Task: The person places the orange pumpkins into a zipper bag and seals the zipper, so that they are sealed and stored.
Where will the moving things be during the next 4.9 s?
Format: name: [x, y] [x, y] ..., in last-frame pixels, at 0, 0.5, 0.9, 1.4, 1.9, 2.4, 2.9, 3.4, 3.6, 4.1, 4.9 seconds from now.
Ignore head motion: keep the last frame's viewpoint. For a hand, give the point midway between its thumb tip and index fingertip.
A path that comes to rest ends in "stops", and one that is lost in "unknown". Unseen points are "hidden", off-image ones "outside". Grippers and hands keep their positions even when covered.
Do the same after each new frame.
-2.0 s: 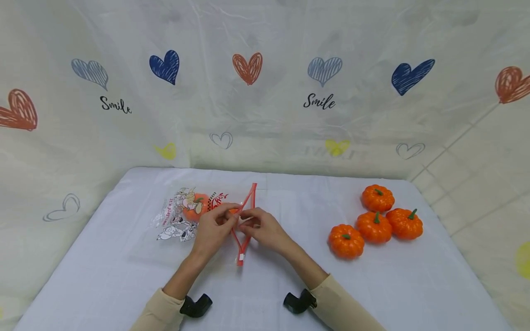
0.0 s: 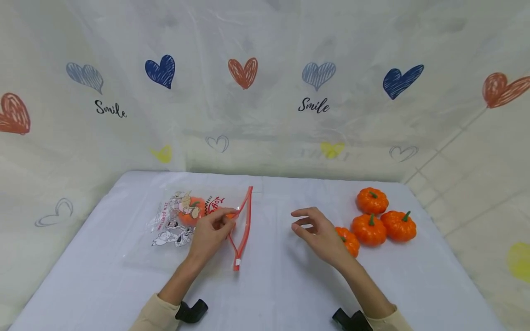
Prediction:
small orange pumpkin: [349, 242] [349, 242] [349, 242] [349, 242] [349, 242] [349, 242] [337, 243] [332, 245] [331, 245] [327, 246] [317, 231]
right hand: [299, 222] [314, 223] [327, 220] [340, 218] [350, 218] [355, 228] [353, 239] [344, 245] [343, 246] [339, 246] [331, 233]

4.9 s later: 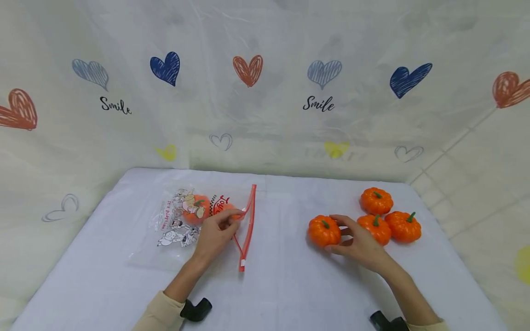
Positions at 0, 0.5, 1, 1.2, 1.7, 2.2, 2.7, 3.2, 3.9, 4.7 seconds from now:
small orange pumpkin: [325, 232] [314, 232] [305, 234] [299, 234] [291, 234] [286, 231] [281, 230] [276, 229] [269, 229] [260, 229]
right hand: [335, 233] [325, 233] [314, 235] [310, 236] [301, 235] [297, 233] [290, 232] [285, 231] [279, 231] [269, 231]

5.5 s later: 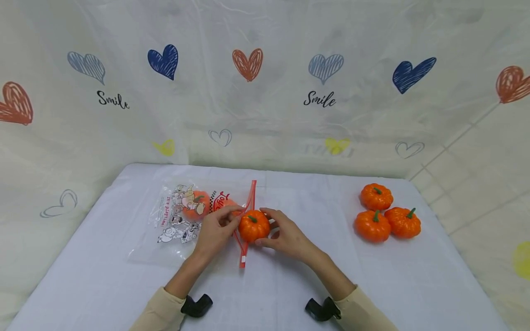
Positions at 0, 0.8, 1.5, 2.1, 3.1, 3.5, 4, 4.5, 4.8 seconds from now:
small orange pumpkin: [254, 226] [250, 224] [247, 220] [244, 215] [239, 210] stops
right hand: [264, 227] [263, 227] [260, 223] [257, 219] [255, 215] [264, 210] [283, 207] [297, 207] [305, 206]

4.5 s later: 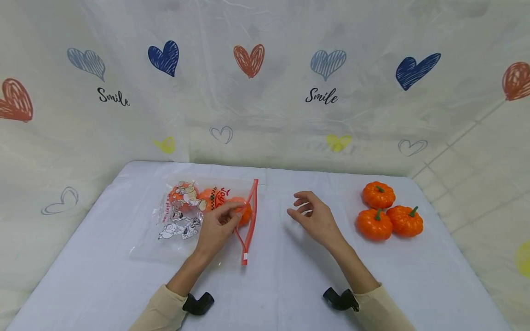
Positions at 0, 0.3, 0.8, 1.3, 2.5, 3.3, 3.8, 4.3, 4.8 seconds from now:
right hand: [298, 205] [306, 204] [315, 203] [325, 204] [358, 207] [380, 210] [389, 212] [392, 219] [386, 223]

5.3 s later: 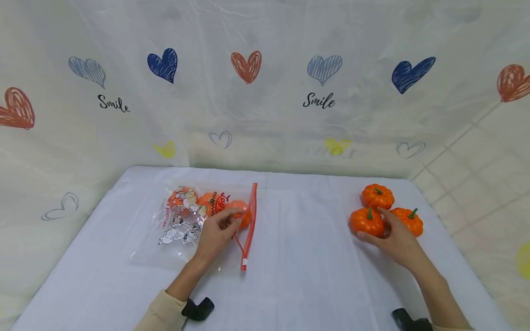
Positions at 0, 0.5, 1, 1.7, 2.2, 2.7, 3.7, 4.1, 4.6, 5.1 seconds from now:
small orange pumpkin: [366, 223] [363, 223] [359, 224] [343, 224] [334, 225] [325, 227] [308, 229] [302, 231] [292, 232] [284, 234]
right hand: [377, 222] [373, 223] [368, 225] [351, 226] [343, 228] [334, 229] [317, 231] [310, 232] [301, 234] [292, 236]

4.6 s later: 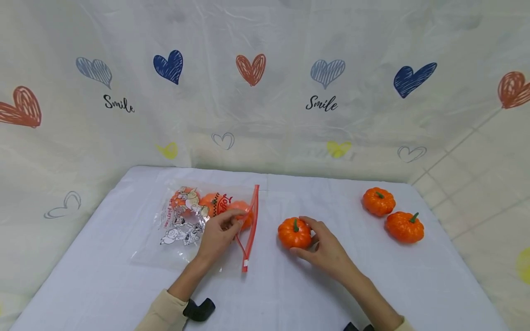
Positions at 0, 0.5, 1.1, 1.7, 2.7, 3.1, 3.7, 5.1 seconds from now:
small orange pumpkin: [294, 234] [286, 236] [277, 236] [267, 237] [252, 235] [252, 234] [248, 235] [241, 235]
right hand: [302, 236] [293, 238] [285, 237] [278, 239] [264, 238] [263, 236] [260, 237] [255, 237]

